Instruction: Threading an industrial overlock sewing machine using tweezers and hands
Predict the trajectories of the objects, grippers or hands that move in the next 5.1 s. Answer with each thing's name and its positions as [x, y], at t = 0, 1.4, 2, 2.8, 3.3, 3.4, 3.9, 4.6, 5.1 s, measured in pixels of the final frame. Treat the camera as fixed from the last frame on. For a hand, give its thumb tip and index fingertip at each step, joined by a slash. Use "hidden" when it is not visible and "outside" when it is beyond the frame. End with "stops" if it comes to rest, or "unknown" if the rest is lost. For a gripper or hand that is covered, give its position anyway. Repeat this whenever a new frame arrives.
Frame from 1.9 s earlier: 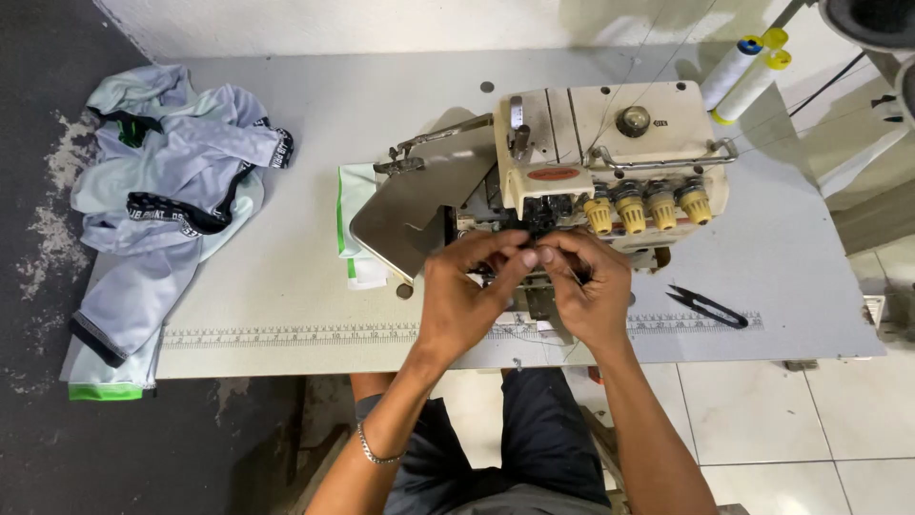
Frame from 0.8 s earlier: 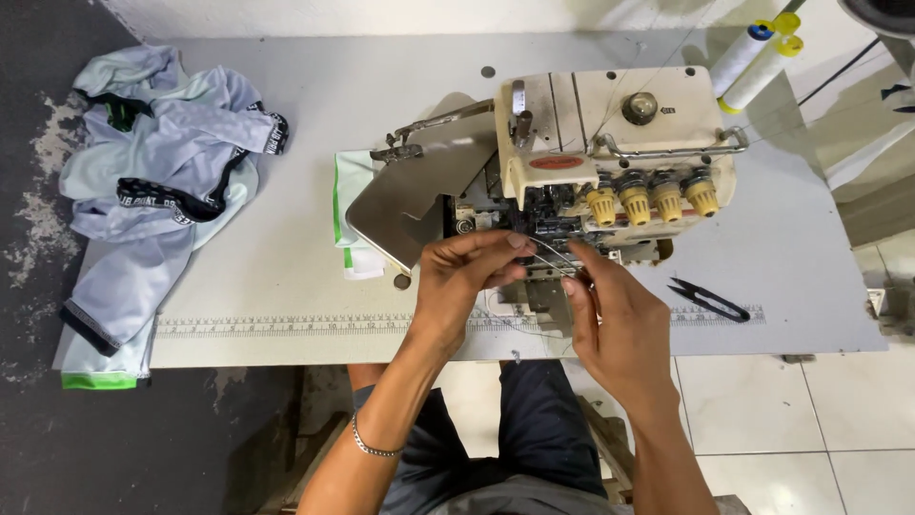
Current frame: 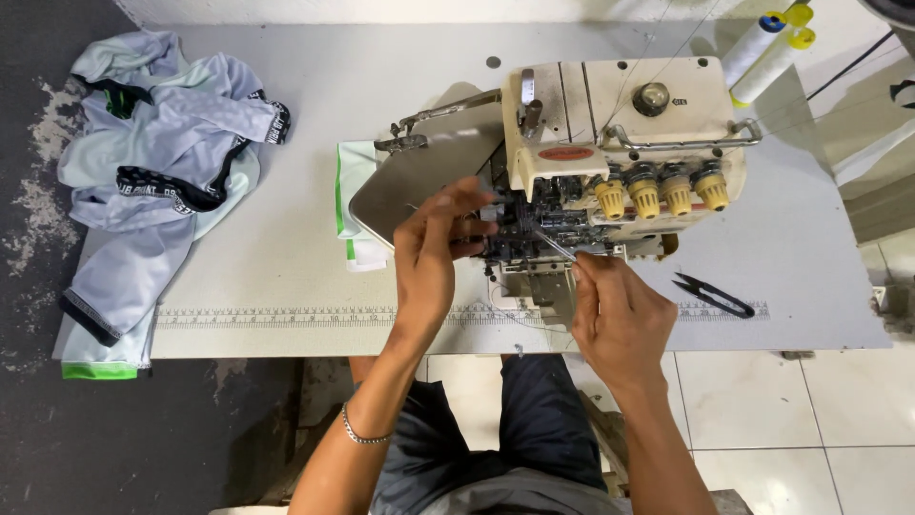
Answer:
metal tweezers: [558, 248] [538, 239] [537, 239] [537, 235] [547, 255] [573, 269] [624, 279] [621, 280] [655, 288]
short piece of black thread: [523, 225] hidden hidden hidden [501, 203] [484, 196] [468, 184] hidden hidden
left hand: [446, 198]/[478, 186] [496, 212]/[498, 158] [494, 211]/[491, 156] [514, 212]/[504, 144] [493, 200]/[487, 153] [479, 201]/[475, 154] [447, 175]/[428, 146] [356, 141]/[333, 122] [443, 201]/[437, 173]
right hand: [581, 270]/[575, 264] [542, 264]/[537, 264] [541, 263]/[536, 262] [544, 259]/[538, 259] [552, 272]/[556, 259] [573, 280]/[575, 265] [617, 291]/[618, 279] [616, 301]/[614, 288] [652, 304]/[656, 295]

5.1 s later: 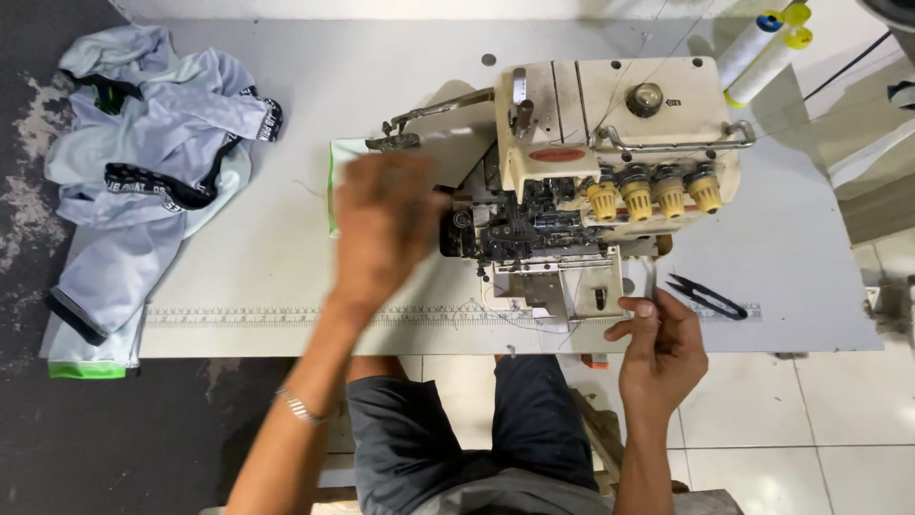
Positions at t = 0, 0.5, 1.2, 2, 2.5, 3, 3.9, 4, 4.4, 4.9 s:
metal tweezers: [652, 288] [660, 292] [700, 298] [755, 149] [763, 163] hidden hidden hidden hidden hidden
short piece of black thread: hidden hidden hidden [481, 190] [475, 193] [482, 199] hidden hidden hidden [456, 175]
left hand: [439, 198]/[432, 170] [375, 200]/[400, 167] [495, 215]/[501, 191] [460, 186]/[466, 193] [455, 185]/[463, 196] [464, 197]/[461, 213] [492, 211]/[455, 200] [485, 194]/[434, 205] [458, 184]/[414, 202] [422, 156]/[384, 185]
right hand: [649, 303]/[653, 294] [660, 312]/[665, 301] [699, 315]/[704, 306] [722, 159]/[723, 160] [723, 191]/[735, 160] [727, 164]/[749, 160] [720, 170]/[736, 168] [730, 171]/[745, 155] [721, 165]/[740, 161] [714, 155]/[737, 158]

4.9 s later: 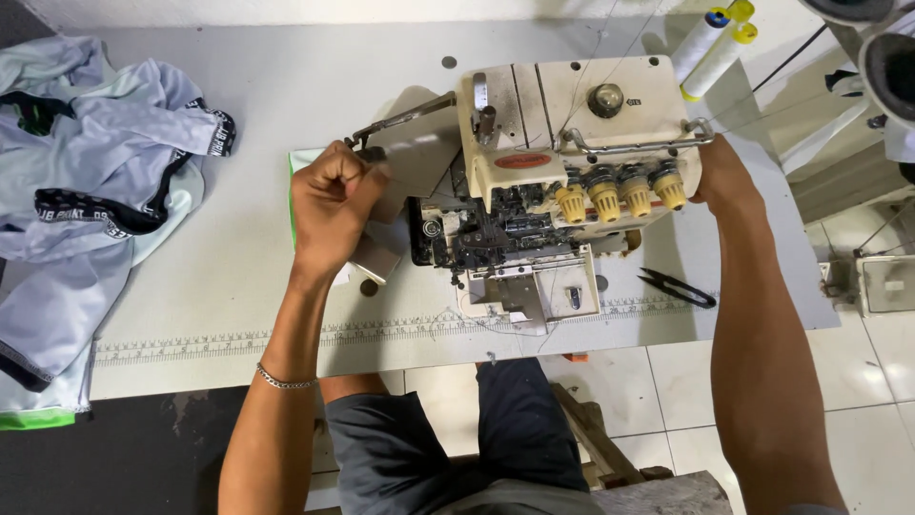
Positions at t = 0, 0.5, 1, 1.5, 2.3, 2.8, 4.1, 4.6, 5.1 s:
metal tweezers: hidden hidden hidden hidden hidden [683, 221] [698, 228] outside outside
short piece of black thread: [419, 189] [415, 189] hidden hidden hidden [265, 189] stops
long black sewing thread: hidden hidden hidden hidden hidden hidden [604, 115] [594, 210] [609, 198]
left hand: [383, 169]/[344, 203] [384, 168]/[351, 201] [388, 227]/[370, 257] [272, 142]/[285, 155] [290, 204]/[287, 195] [421, 227]/[410, 204] [586, 124]/[571, 127] [565, 292]/[569, 307] [656, 182]/[624, 142]
right hand: [673, 152]/[695, 154] [683, 155]/[672, 153] [682, 157]/[670, 161] [658, 162]/[659, 125] [732, 197]/[714, 197] [679, 231]/[680, 212] [689, 230]/[707, 207] [612, 169]/[597, 139] [565, 213]/[568, 194]

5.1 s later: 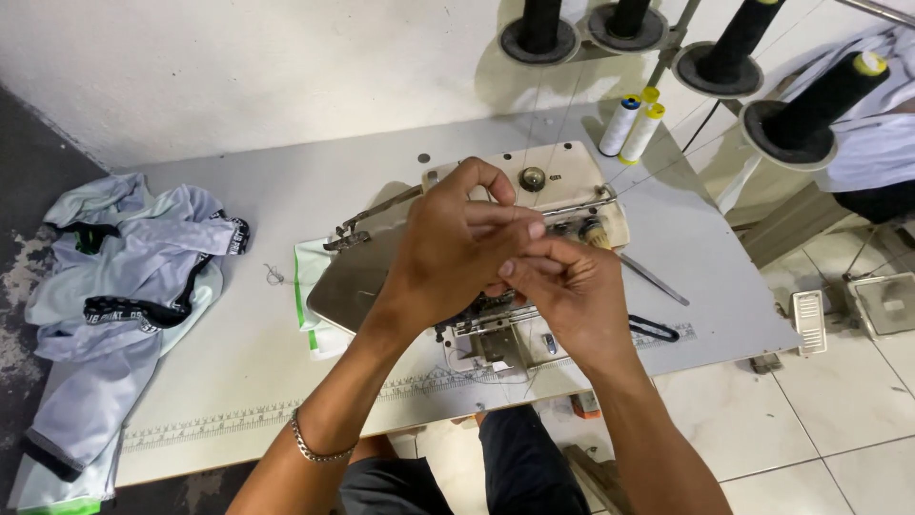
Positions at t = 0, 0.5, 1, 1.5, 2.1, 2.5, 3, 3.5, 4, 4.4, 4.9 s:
long black sewing thread: [523, 249] [515, 252] [533, 274] [544, 256] [561, 230] [554, 216] [565, 216] [554, 198] [540, 206] [541, 218] [569, 204]
left hand: [539, 233]/[518, 209] [523, 223]/[512, 185] [242, 225]/[246, 211] [542, 275]/[602, 252] [545, 238]/[558, 217] [532, 227]/[531, 222] [572, 248]/[580, 130] [545, 205]/[545, 213] [522, 205]/[525, 209] [528, 228]/[545, 204] [530, 203]/[539, 191]
right hand: [500, 264]/[502, 250] [505, 279]/[501, 266] [540, 275]/[533, 266] [555, 280]/[572, 305] [569, 234]/[571, 224] [576, 202]/[575, 250] [571, 189]/[583, 237] [567, 185]/[567, 231] [548, 205]/[549, 207] [542, 223]/[546, 220] [607, 210]/[606, 206]

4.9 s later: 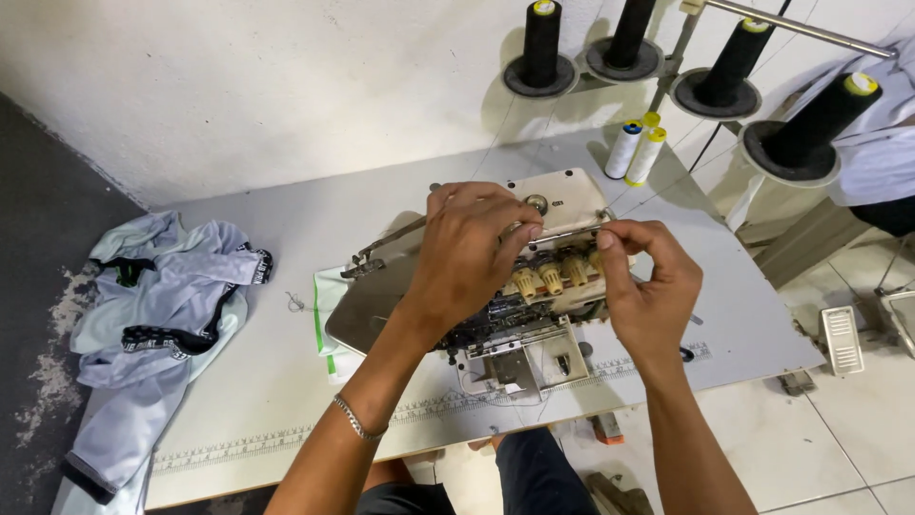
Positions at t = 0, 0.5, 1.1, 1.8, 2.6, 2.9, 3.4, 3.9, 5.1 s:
metal tweezers: [653, 305] [653, 305] [653, 305] [653, 305] [653, 305] [650, 291] [649, 282] [574, 294] [590, 281]
long black sewing thread: [572, 229] [595, 231] [591, 241] [560, 235] [562, 271] [559, 254] [555, 251] [553, 255] [556, 249]
left hand: [534, 229]/[542, 218] [544, 225]/[545, 224] [549, 225]/[543, 233] [560, 222]/[548, 235] [552, 278]/[564, 263] [551, 276]/[562, 258] [490, 265]/[546, 256] [478, 267]/[546, 262] [490, 295]/[531, 254]
right hand: [609, 233]/[607, 229] [632, 248]/[631, 247] [616, 259]/[614, 257] [558, 243]/[556, 247] [562, 274]/[554, 290] [609, 280]/[613, 266] [663, 293]/[664, 287] [601, 309]/[578, 311] [618, 296]/[608, 299]

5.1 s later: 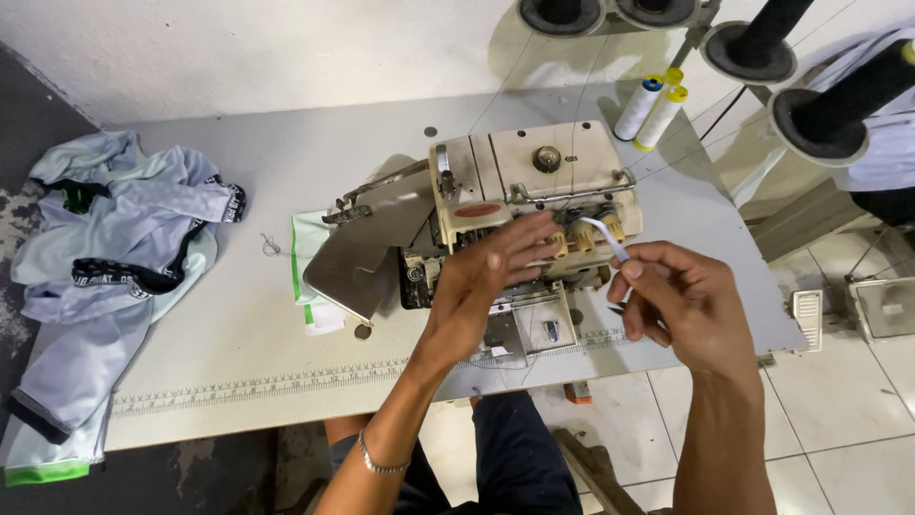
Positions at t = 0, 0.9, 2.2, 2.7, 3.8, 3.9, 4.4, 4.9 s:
metal tweezers: [616, 249] [599, 228] [596, 231] [592, 228] [561, 281] [557, 277] [526, 284] [511, 301]
long black sewing thread: [570, 209] [522, 288] [509, 287] [508, 283] [502, 304] [502, 301] [486, 276] [506, 275]
left hand: [498, 256]/[543, 213] [463, 353]/[466, 362] [445, 349]/[450, 352] [446, 349]/[451, 352] [446, 349]/[449, 356] [446, 350]/[449, 357] [468, 299]/[468, 284] [498, 263]/[505, 260]
right hand: [628, 267]/[616, 268] [608, 238]/[597, 236] [613, 245]/[606, 254] [605, 241]/[600, 252] [567, 299]/[561, 295] [561, 301]/[556, 298] [536, 309]/[533, 301] [522, 328]/[522, 317]

